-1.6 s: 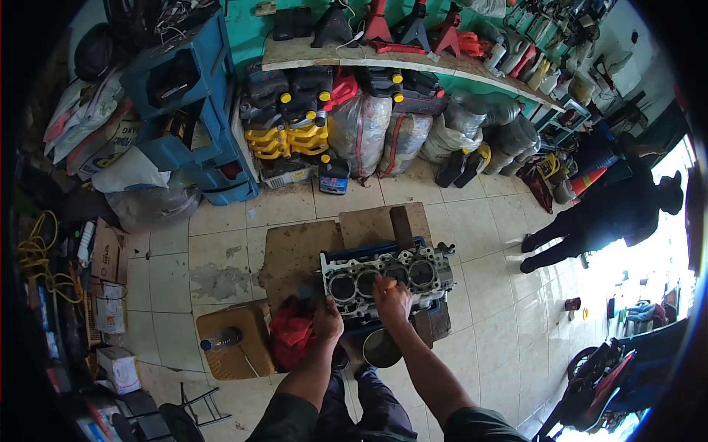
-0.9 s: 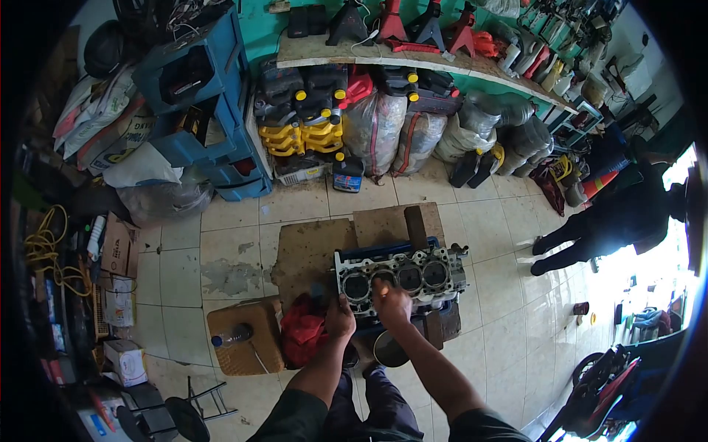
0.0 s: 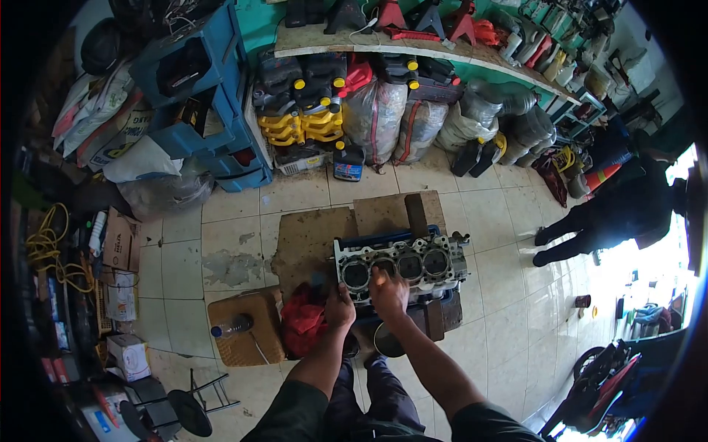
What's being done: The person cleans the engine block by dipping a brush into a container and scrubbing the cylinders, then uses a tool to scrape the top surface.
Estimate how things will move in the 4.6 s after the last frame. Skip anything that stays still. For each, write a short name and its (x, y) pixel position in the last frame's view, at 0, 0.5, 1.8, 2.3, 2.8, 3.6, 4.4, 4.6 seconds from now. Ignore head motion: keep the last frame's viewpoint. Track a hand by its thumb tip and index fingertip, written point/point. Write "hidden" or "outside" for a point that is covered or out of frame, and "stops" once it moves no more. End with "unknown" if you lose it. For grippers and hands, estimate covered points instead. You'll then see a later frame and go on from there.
orange-handled brush: (381, 278) (398, 282) (388, 277) (396, 267) (377, 260) (361, 271) (355, 278) (356, 281)
left hand: (342, 284)/(340, 286) (343, 284)/(340, 286) (343, 284)/(341, 287) (343, 285)/(341, 289) (342, 284)/(342, 288) (349, 296)/(338, 288) (349, 300)/(338, 285) (353, 302)/(340, 286)
right hand: (374, 280)/(376, 271) (385, 280)/(388, 275) (377, 277)/(383, 275) (385, 265)/(392, 266) (373, 267)/(375, 256) (359, 272)/(364, 267) (346, 275)/(349, 264) (346, 276)/(353, 266)

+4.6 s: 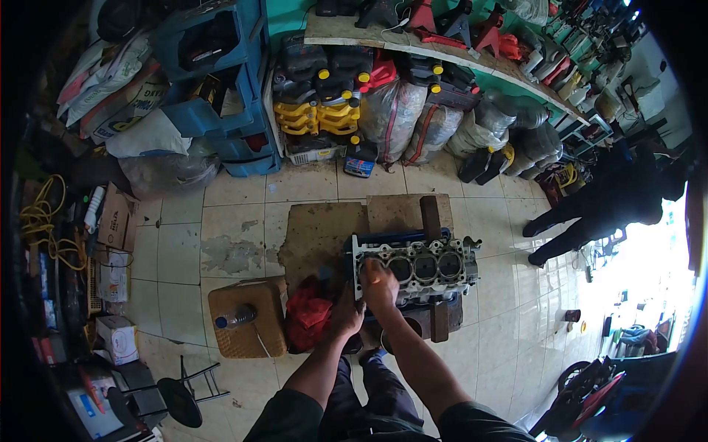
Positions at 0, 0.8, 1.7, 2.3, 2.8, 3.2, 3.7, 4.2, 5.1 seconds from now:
orange-handled brush: (373, 277) (386, 271) (381, 272) (376, 274) (389, 272) (372, 279) (378, 277) (377, 275) (405, 248)
right hand: (363, 272)/(370, 263) (375, 272)/(382, 276) (373, 275)/(379, 271) (368, 278)/(374, 276) (373, 276)/(378, 282) (366, 275)/(373, 279) (372, 281)/(377, 274) (367, 264)/(371, 258) (394, 250)/(400, 248)

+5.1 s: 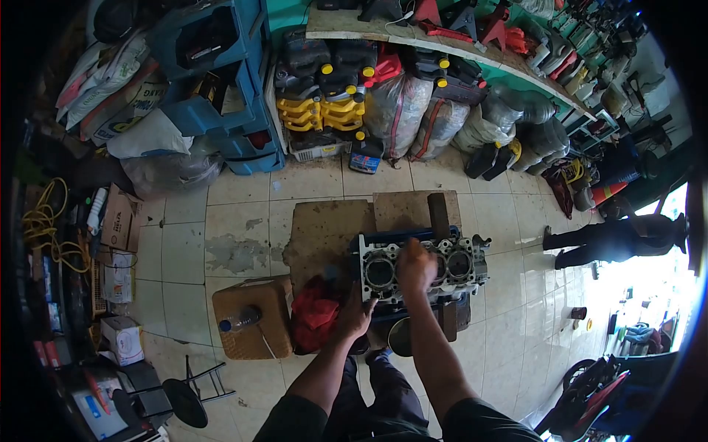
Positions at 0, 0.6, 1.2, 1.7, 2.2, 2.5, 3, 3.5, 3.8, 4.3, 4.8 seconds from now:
orange-handled brush: (414, 249) (398, 248) (389, 245) (475, 248) (365, 247) (434, 251) (480, 270) (476, 270) (478, 246) (476, 251) (478, 264)
left hand: (375, 300)/(360, 284) (376, 299)/(360, 282) (375, 300)/(361, 280) (375, 299)/(363, 279) (374, 300)/(362, 279) (376, 298)/(366, 278) (371, 282)/(363, 279) stops
right hand: (402, 250)/(409, 249) (386, 249)/(390, 245) (380, 248)/(387, 245) (463, 241)/(468, 241) (360, 251)/(368, 247) (420, 249)/(425, 243) (474, 270)/(478, 261) (469, 270)/(472, 259) (472, 246)/(476, 242) (470, 251)/(474, 246) (468, 263)/(474, 257)

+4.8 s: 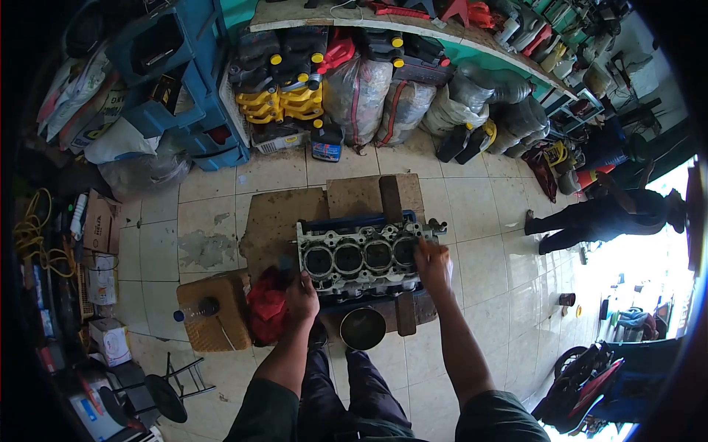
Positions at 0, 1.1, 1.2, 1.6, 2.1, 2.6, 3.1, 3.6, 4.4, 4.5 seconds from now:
orange-handled brush: (427, 251) (436, 270) (426, 270) (408, 273) (439, 271) (371, 280) (401, 226) (402, 223) (403, 273) (405, 252)
right hand: (416, 250)/(423, 242) (423, 269)/(425, 268) (412, 269)/(414, 268) (400, 271)/(400, 265) (432, 271)/(437, 263) (359, 277)/(359, 271) (389, 230)/(397, 225) (388, 229)/(395, 226) (390, 271)/(395, 266) (392, 253)/(399, 248)

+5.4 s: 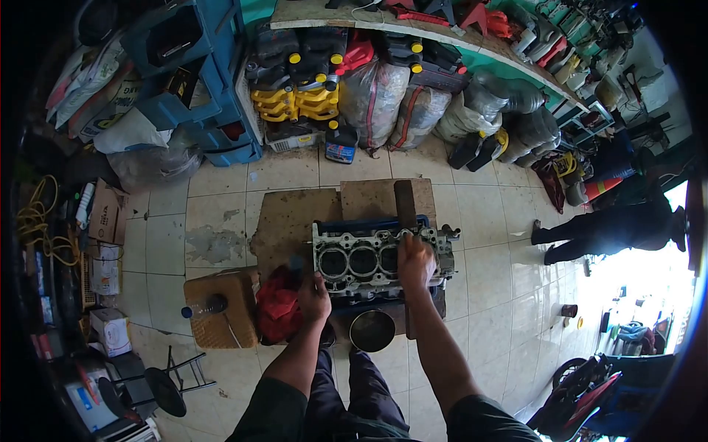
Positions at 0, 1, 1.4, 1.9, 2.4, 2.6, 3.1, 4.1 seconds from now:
orange-handled brush: (414, 245) (385, 235) (388, 232) (385, 258) (386, 270) (389, 259) (350, 273) (356, 238)
right hand: (398, 243)/(406, 245) (373, 232)/(380, 233) (375, 231)/(381, 233) (377, 251)/(384, 251) (373, 262)/(381, 259) (376, 257)/(384, 256) (339, 270)/(343, 262) (344, 236)/(351, 237)

